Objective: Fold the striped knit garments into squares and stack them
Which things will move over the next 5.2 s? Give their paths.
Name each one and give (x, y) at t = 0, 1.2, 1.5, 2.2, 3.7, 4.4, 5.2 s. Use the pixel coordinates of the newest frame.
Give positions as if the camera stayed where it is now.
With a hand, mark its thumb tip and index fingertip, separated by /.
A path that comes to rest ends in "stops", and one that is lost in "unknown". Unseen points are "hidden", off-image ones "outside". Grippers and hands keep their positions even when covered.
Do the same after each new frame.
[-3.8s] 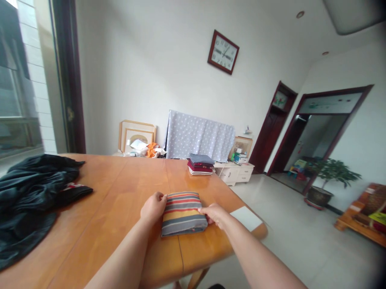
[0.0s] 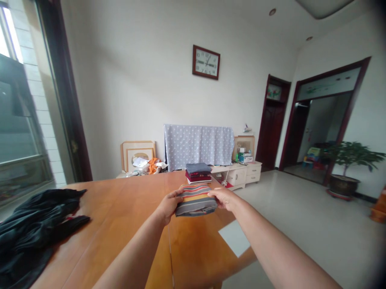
folded striped knit garment: (196, 200) (198, 160) (198, 163) (199, 160) (198, 159) (198, 159) (198, 163)
left hand: (185, 199)/(185, 190) (193, 164)/(191, 159) (194, 166)/(192, 162) (195, 163)/(194, 158) (204, 164)/(205, 161) (206, 167)/(206, 164) (200, 165)/(198, 163)
right hand: (208, 196)/(210, 195) (205, 160)/(206, 160) (206, 161)/(207, 163) (211, 159)/(211, 160) (206, 167)/(209, 160) (209, 159)/(208, 160) (199, 162)/(200, 161)

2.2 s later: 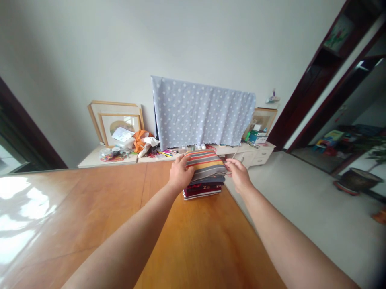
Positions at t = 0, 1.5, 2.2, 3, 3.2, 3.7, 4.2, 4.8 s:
left hand: (195, 168)/(195, 157) (214, 175)/(216, 165) (219, 183)/(217, 171) (205, 171)/(201, 162) (204, 172)/(200, 163) (203, 174)/(199, 165) (202, 173)/(200, 164) (196, 183)/(197, 171)
right hand: (227, 162)/(227, 161) (215, 174)/(222, 161) (224, 163)/(221, 160) (203, 160)/(204, 155) (201, 163)/(203, 158) (200, 165)/(202, 160) (202, 163)/(205, 157) (221, 169)/(220, 166)

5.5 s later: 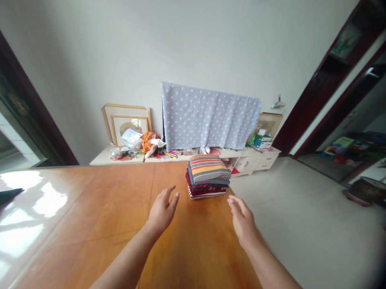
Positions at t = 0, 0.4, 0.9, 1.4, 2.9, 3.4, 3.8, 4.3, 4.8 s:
folded striped knit garment: (209, 168) (209, 168) (207, 167) (200, 168) (208, 167) stops
left hand: (178, 194)/(175, 187) (183, 192)/(182, 184) (193, 174)/(193, 171) (194, 172)/(193, 165) (208, 165)/(203, 159) (210, 172)/(204, 164) (208, 169)/(205, 161) (210, 182)/(208, 168) (210, 183)/(210, 171)
right hand: (231, 200)/(229, 196) (224, 188)/(221, 181) (217, 153)/(215, 150) (200, 165)/(204, 158) (212, 156)/(208, 155) (216, 164)/(213, 162) (234, 160)/(227, 162) (225, 171)/(225, 174) (225, 172)/(224, 173)

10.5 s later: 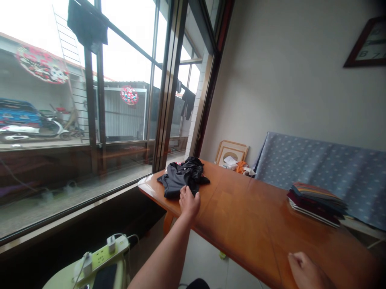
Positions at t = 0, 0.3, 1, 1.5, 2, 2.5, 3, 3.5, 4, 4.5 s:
dark gray garment: (180, 180) (190, 188) (190, 189) (199, 195) (218, 209) (230, 220) (243, 217) (243, 217) (249, 222) (245, 219)
left hand: (198, 194)/(190, 188) (230, 214)/(223, 201) (209, 213)/(210, 213) (230, 228)/(231, 230) (260, 260)/(263, 259) (265, 242)/(266, 237) (225, 220)/(216, 211) (229, 221)/(230, 215) (245, 233)/(249, 228) (244, 224)/(242, 221)
right hand: (290, 255)/(294, 266) (290, 254)/(295, 267) (292, 257)/(296, 266) (292, 256)/(295, 265) (290, 255)/(294, 266) (290, 253)/(292, 263) (294, 252)/(291, 255) (293, 252)/(291, 254) (292, 243)/(291, 255) (262, 248)/(263, 244)

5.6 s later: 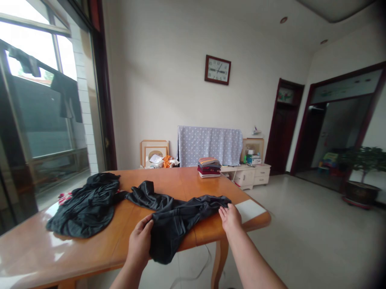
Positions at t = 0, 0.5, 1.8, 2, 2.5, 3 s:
dark gray garment: (176, 217) (175, 217) (174, 218) (176, 217) (167, 204) (140, 189)
left hand: (154, 219)/(153, 215) (155, 219)/(154, 216) (157, 221)/(156, 218) (166, 223)/(161, 217) (169, 208)/(169, 203) (163, 180)/(150, 178)
right hand: (228, 204)/(226, 203) (208, 214)/(211, 203) (206, 219)/(208, 210) (209, 216)/(206, 211) (186, 202)/(183, 200) (206, 182)/(206, 184)

